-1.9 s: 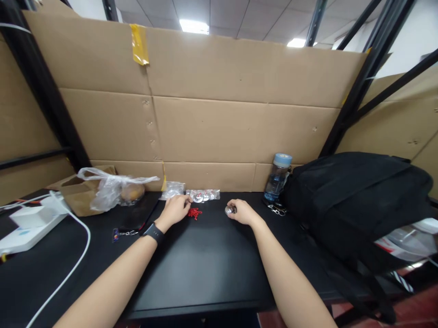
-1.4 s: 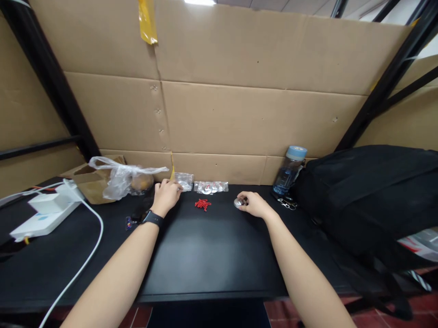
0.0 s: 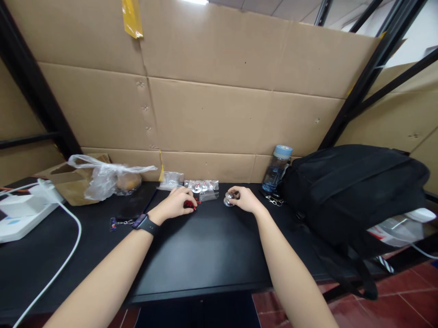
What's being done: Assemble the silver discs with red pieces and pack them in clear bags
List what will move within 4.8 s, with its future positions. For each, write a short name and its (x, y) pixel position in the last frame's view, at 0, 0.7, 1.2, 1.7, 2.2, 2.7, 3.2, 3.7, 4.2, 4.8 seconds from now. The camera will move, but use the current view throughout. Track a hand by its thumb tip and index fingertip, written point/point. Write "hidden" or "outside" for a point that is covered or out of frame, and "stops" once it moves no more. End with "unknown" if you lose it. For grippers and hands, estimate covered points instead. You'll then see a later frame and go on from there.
silver disc: (229, 199) (223, 189) (210, 189) (206, 191) (206, 193) (206, 194) (205, 195) (205, 195) (204, 204) (217, 220)
small red plastic piece: hidden hidden (202, 190) (203, 192) (202, 194) (201, 193) (201, 196) (203, 194) (208, 199) (219, 217)
left hand: (192, 208)/(195, 206) (193, 194)/(192, 195) (201, 192)/(204, 191) (205, 194)/(206, 194) (205, 194)/(207, 193) (206, 194)/(208, 196) (205, 196)/(207, 197) (205, 193)/(206, 196) (206, 194)/(209, 193) (193, 202)/(198, 203)
right hand: (231, 201)/(228, 194) (223, 196)/(222, 188) (210, 198)/(211, 184) (208, 202)/(210, 184) (206, 204)/(208, 187) (205, 204)/(208, 187) (206, 201)/(209, 194) (210, 196)/(208, 193) (212, 201)/(212, 202) (218, 207)/(217, 206)

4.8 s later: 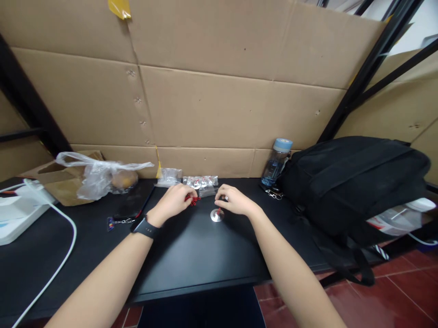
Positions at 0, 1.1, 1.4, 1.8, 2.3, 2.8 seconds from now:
silver disc: hidden (221, 185) (210, 189) stops
left hand: (193, 199)/(198, 199) (203, 192)/(205, 192) (207, 191)/(210, 189) (207, 190)/(208, 190) stops
right hand: (218, 203)/(217, 202) (222, 192)/(222, 184) (211, 195)/(211, 183) (209, 196)/(210, 184) (208, 195)/(211, 192) (209, 192)/(211, 196)

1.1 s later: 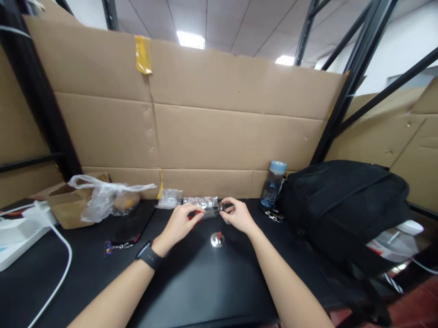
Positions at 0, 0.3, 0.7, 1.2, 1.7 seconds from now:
silver disc: (220, 207) (210, 211) stops
right hand: (222, 214)/(222, 205) (210, 218)/(211, 205) (209, 219)/(210, 206) (208, 218)/(210, 215) (209, 214)/(211, 218)

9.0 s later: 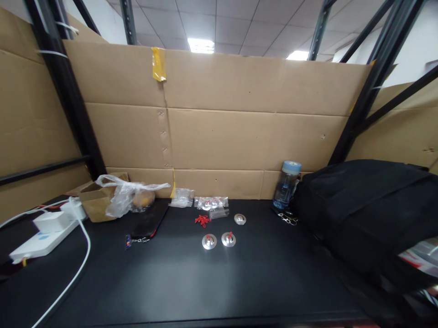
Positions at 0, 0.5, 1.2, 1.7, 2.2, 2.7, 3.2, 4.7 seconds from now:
silver disc: (229, 240) (229, 240) (227, 241) (227, 239) (249, 191) (230, 204) (221, 213) (236, 218)
silver disc: (209, 241) (209, 241) (209, 243) (210, 237) (203, 205) (213, 207) (218, 213) (234, 219)
small red plastic piece: (231, 236) (231, 236) (229, 237) (229, 234) (251, 190) (232, 204) hidden (238, 218)

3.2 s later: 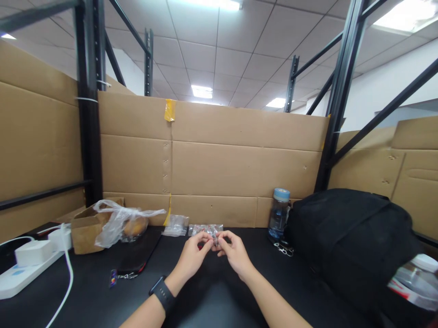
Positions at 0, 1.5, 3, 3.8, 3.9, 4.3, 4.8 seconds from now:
small clear bag: hidden (217, 248) (215, 252) (215, 252) (215, 253) (215, 257) (217, 253)
silver disc: (216, 241) (231, 248) (226, 259) (219, 257) (217, 257) hidden hidden
silver disc: (213, 241) (229, 249) (224, 260) (217, 258) (215, 258) hidden hidden
small red plastic piece: hidden (234, 248) (229, 256) hidden hidden hidden hidden
left hand: (214, 240)/(214, 242) (213, 269)/(219, 264) (213, 275)/(219, 270) (214, 278)/(219, 277) (214, 281)/(219, 278) (210, 280)/(214, 280) (209, 257)/(210, 258)
right hand: (219, 238)/(219, 242) (230, 258)/(227, 244) (227, 273)/(227, 263) (222, 267)/(221, 258) (222, 263)/(221, 253) (216, 253)/(217, 243) (222, 257)/(221, 255)

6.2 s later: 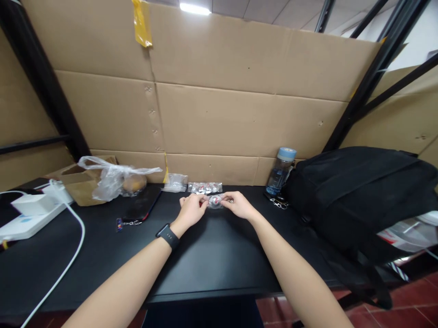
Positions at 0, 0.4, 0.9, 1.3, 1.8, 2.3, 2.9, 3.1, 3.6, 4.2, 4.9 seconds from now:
small clear bag: (215, 201) (218, 194) (222, 193) stops
silver disc: hidden hidden (234, 200) (234, 198) (228, 191) (210, 196) (212, 197) (213, 198) (214, 208) (218, 222) (218, 222)
small red plastic piece: hidden hidden hidden (202, 203) (203, 195) (207, 197) (210, 197) (212, 198) (217, 205) (218, 221) (218, 221)
left hand: (207, 201)/(210, 202) (198, 198)/(204, 193) (194, 207)/(200, 206) (201, 204)/(202, 205) (206, 198)/(206, 197) (207, 197)/(209, 196) (208, 197)/(210, 197) (209, 198)/(212, 198) (197, 204)/(208, 197) (206, 200)/(206, 203) (212, 205)/(212, 208)
right hand: (221, 202)/(219, 202) (224, 195)/(223, 196) (233, 202)/(233, 195) (233, 204)/(231, 196) (226, 198)/(227, 189) (210, 204)/(213, 193) (214, 198)/(213, 199) (214, 200)/(215, 203) (220, 204)/(220, 206) (236, 208)/(233, 200) (233, 205)/(232, 199)

